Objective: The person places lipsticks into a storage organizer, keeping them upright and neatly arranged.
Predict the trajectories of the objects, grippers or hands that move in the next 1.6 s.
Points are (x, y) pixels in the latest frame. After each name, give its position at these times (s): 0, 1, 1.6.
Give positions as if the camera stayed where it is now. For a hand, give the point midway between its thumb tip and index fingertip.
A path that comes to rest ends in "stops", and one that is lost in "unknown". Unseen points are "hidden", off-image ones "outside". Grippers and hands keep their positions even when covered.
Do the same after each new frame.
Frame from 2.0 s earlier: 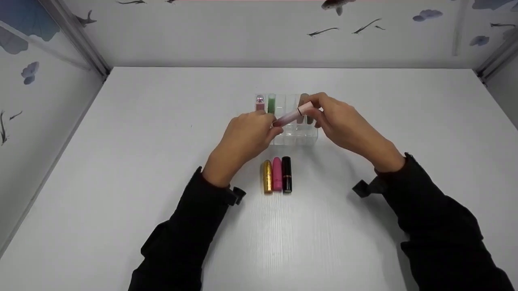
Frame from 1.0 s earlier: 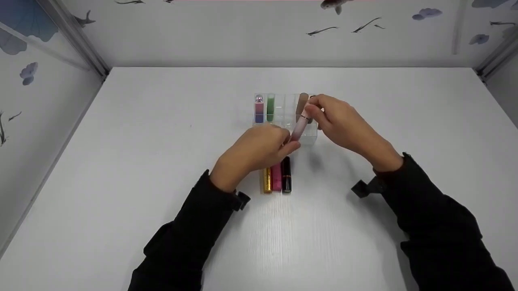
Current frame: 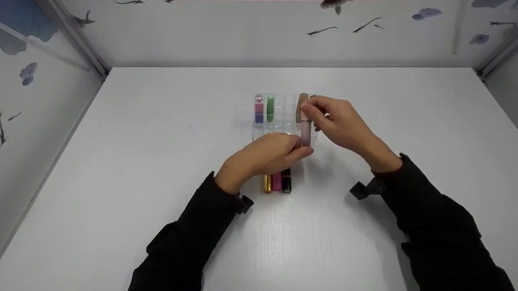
left hand: (305, 157) (288, 141) unknown

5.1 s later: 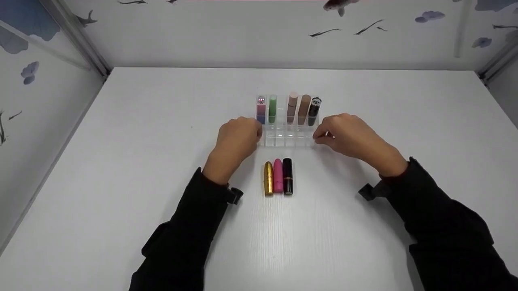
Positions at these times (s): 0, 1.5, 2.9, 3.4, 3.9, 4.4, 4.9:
left hand: (263, 138) (263, 139) (274, 170) (277, 171) (280, 175) (279, 175) (275, 177)

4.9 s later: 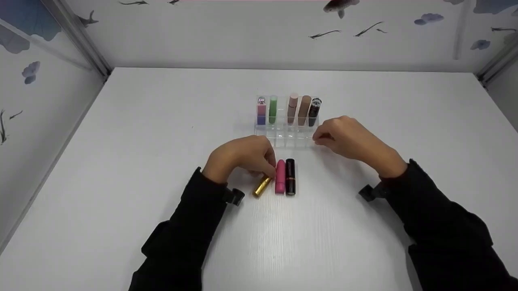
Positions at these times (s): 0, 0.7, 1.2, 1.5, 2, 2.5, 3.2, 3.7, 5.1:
gold lipstick: (264, 184) (270, 176) (284, 156) (289, 146) (299, 122) (298, 119) (298, 121) (297, 123) (293, 125)
left hand: (275, 177) (279, 163) (289, 145) (293, 135) (297, 114) (292, 115) stops
right hand: (320, 143) (319, 143) (319, 144) (319, 144) (319, 144) (319, 141) (310, 139) (308, 143) (305, 149)

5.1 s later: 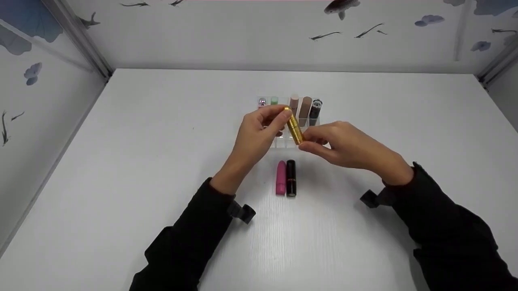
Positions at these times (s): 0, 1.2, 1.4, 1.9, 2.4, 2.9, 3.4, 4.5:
gold lipstick: (294, 126) (293, 131) (293, 131) (292, 131) (292, 131) (292, 131) (291, 130) (287, 99)
left hand: (293, 115) (296, 116) (297, 116) (295, 117) (296, 117) (295, 118) (294, 116) (294, 92)
right hand: (306, 150) (303, 156) (303, 154) (315, 143) stops

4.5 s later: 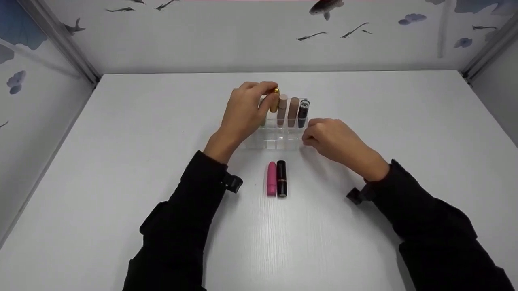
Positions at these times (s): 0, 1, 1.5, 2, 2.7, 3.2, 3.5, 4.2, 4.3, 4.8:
gold lipstick: (274, 100) (271, 112) stops
left hand: (281, 94) (277, 106) (278, 108) (277, 108) (277, 108) (271, 99) (260, 104) (256, 138) (254, 141) (251, 142)

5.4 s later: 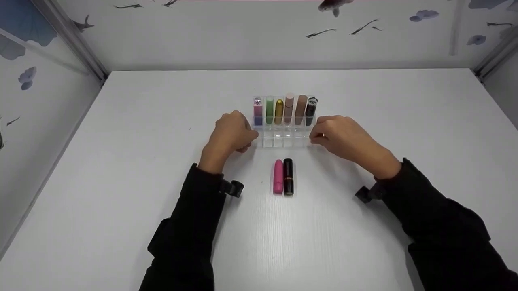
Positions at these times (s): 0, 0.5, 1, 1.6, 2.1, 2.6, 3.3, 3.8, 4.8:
black lipstick with gold band: (288, 177) (288, 177) (288, 177) (290, 179) (294, 183) (294, 183) (300, 171) (299, 147) (296, 128)
left hand: (255, 141) (255, 140) (254, 139) (254, 140) (255, 141) (255, 141) (256, 137) (259, 131) (285, 138)
right hand: (316, 142) (314, 142) (297, 164) (300, 169) (302, 173) (302, 174) (312, 164) (314, 144) (313, 129)

